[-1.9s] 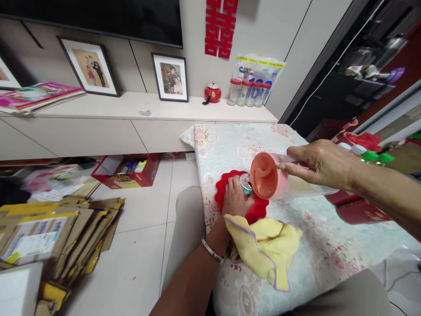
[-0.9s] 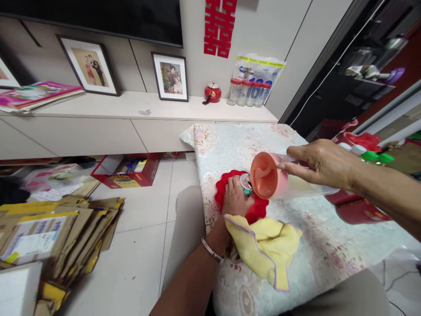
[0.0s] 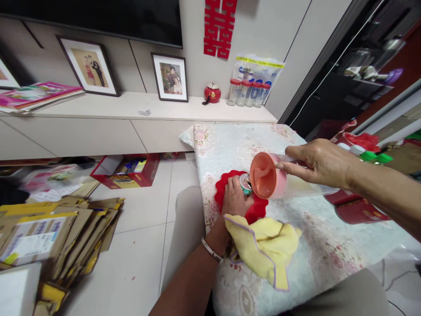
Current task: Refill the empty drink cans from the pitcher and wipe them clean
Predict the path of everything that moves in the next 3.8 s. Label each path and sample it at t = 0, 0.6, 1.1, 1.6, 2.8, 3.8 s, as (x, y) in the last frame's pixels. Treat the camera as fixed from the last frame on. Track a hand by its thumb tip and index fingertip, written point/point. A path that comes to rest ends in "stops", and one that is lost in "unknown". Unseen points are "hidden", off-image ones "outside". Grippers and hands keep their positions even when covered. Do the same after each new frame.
clear pitcher with orange lid: (290, 176) (290, 177) (290, 177) (290, 177) (299, 178) (296, 178)
right hand: (278, 165)/(300, 166) (278, 166)/(298, 168) (278, 166)/(297, 168) (278, 166)/(297, 169) (289, 165)/(312, 169) (293, 163)/(310, 170)

